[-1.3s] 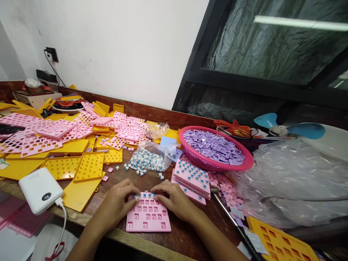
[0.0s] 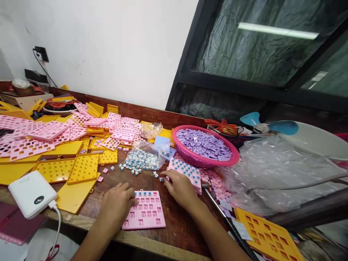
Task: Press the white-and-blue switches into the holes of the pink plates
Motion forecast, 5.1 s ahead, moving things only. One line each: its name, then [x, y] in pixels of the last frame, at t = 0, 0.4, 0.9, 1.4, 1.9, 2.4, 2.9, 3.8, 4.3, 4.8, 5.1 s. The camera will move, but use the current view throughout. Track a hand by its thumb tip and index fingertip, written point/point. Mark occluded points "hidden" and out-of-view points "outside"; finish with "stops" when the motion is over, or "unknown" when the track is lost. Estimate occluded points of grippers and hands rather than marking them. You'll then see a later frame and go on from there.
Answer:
white-and-blue switch: [162, 179] [159, 183] [159, 187] [159, 193] [159, 198] hidden hidden hidden hidden hidden hidden
white-and-blue switch: [156, 175] [156, 175] [156, 175] [156, 175] [156, 175] [156, 175] [156, 175] [154, 176] [153, 188] [144, 197] hidden
left hand: [134, 199]/[133, 202] [133, 200]/[133, 203] [124, 179]/[128, 178] [116, 171]/[120, 172] [138, 201]/[142, 202] [140, 198]/[142, 201] [142, 199]/[139, 205] [141, 211]/[143, 206] [121, 173]/[126, 170] [121, 171]/[123, 170] [120, 173]/[122, 172]
right hand: [165, 180]/[159, 177] [161, 183]/[160, 184] [156, 187]/[154, 190] [156, 191]/[156, 193] [158, 198]/[157, 199] [157, 191]/[156, 193] [156, 192]/[154, 193] [158, 181]/[152, 177] [153, 188]/[149, 185] [144, 201]/[141, 197] [144, 201]/[137, 199]

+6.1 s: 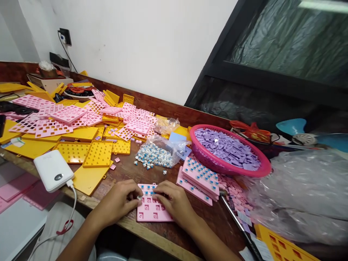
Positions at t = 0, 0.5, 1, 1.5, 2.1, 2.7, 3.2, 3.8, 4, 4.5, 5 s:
white-and-blue switch: [165, 172] [165, 172] [165, 172] [165, 172] [161, 179] [160, 194] [161, 195] hidden hidden hidden hidden
left hand: [141, 200]/[142, 199] [143, 197]/[144, 201] [144, 202]/[146, 203] [142, 201]/[142, 206] [140, 201]/[143, 204] [145, 199]/[147, 200] [143, 199]/[144, 203] [144, 199]/[143, 205] [145, 198]/[144, 204] [135, 166]/[134, 165] [138, 165]/[139, 165]
right hand: [153, 194]/[151, 194] [158, 193]/[152, 194] [154, 199]/[154, 200] [155, 201]/[155, 202] [164, 180]/[160, 179] [163, 198]/[159, 198] [165, 198]/[160, 198] [165, 196]/[160, 198] [165, 195]/[160, 198] [165, 194]/[161, 193] [155, 208]/[153, 197]

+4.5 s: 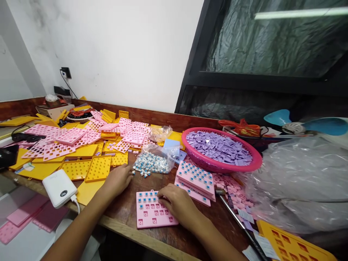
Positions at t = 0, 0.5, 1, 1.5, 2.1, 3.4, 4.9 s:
pink plate with square holes: [156, 209] [155, 211] [152, 203] [151, 201] [152, 201] [150, 204] [147, 206]
left hand: [132, 176]/[131, 175] [134, 175]/[136, 175] [143, 203]/[147, 204] [142, 200]/[144, 201] [143, 200]/[144, 201] [140, 199]/[145, 201] [138, 176]/[140, 175]
right hand: [161, 199]/[158, 199] [153, 214]/[151, 204] [157, 191]/[154, 190] [145, 172]/[143, 173] [148, 174]/[143, 174] [157, 193]/[154, 191] [154, 180]/[153, 180]

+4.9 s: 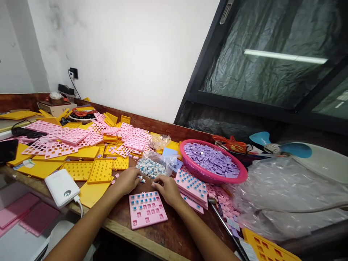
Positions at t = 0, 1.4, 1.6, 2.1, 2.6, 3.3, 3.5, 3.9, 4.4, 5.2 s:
white-and-blue switch: [144, 181] [144, 181] [144, 181] [144, 181] [144, 181] [149, 187] [151, 189] hidden hidden hidden
left hand: [140, 180]/[142, 179] [147, 204]/[148, 209] [147, 204]/[146, 208] [146, 204]/[147, 207] [146, 203]/[148, 206] [140, 174]/[139, 168] [140, 176]/[139, 170] [141, 176]/[139, 170] [137, 209]/[140, 213] [136, 211]/[138, 218]
right hand: [154, 185]/[153, 184] [159, 197]/[156, 197] [158, 198]/[157, 200] [158, 199]/[158, 201] [157, 198]/[156, 200] [148, 181]/[144, 180] [153, 192]/[147, 188] [149, 211]/[148, 211] [148, 206]/[146, 207] [148, 204]/[143, 204]

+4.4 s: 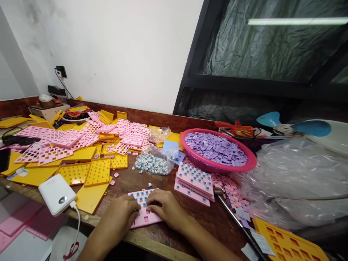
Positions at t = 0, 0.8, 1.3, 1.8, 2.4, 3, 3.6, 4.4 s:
white-and-blue switch: [150, 184] [150, 184] [150, 184] [157, 185] [163, 191] hidden hidden hidden
white-and-blue switch: hidden hidden hidden [135, 169] [145, 205] hidden hidden hidden
left hand: [137, 210]/[141, 214] [136, 212]/[139, 219] [133, 190]/[134, 191] [135, 171]/[135, 171] [148, 208]/[147, 205] [152, 221]/[149, 216] [150, 215]/[153, 221] [146, 219]/[148, 223]
right hand: [149, 206]/[146, 207] [148, 204]/[143, 204] [156, 193]/[150, 193] [158, 190]/[150, 190] [158, 193]/[155, 186] [158, 204]/[155, 204] [158, 203]/[157, 205] [157, 158]/[157, 156]

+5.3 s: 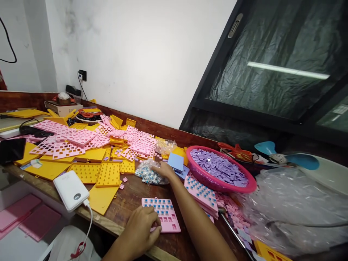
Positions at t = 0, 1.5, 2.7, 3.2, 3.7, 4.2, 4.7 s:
white-and-blue switch: hidden hidden [137, 194] [135, 195] [138, 205] [142, 216] [146, 228]
left hand: [157, 228]/[159, 228] [130, 192]/[136, 191] [135, 196]/[139, 193] [135, 196]/[140, 191] [147, 224]/[152, 228] [145, 227]/[151, 233] [145, 230]/[153, 226]

